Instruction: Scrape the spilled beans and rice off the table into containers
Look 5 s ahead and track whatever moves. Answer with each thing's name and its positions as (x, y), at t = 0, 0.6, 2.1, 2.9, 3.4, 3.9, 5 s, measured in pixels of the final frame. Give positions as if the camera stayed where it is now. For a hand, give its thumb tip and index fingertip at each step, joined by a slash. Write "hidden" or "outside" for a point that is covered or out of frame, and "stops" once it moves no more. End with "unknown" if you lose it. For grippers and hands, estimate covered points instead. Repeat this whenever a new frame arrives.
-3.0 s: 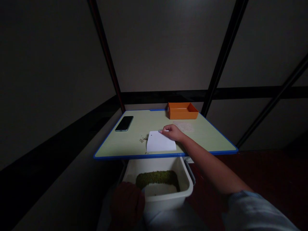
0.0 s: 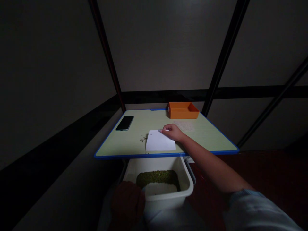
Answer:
white plastic scraper: (160, 141) (160, 140) (159, 144) (158, 144) (159, 143) (157, 142) (149, 145)
right hand: (160, 131)/(165, 135) (159, 131)/(165, 135) (159, 133)/(165, 137) (157, 134)/(163, 138) (158, 133)/(165, 137) (158, 133)/(163, 136) (156, 149)/(160, 149)

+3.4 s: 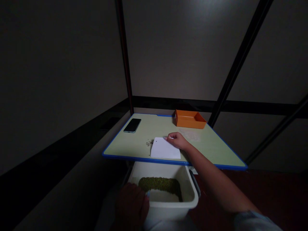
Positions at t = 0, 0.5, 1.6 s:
white plastic scraper: (165, 148) (163, 148) (157, 149)
right hand: (165, 138)/(171, 143) (164, 138)/(170, 142) (163, 154)/(167, 155)

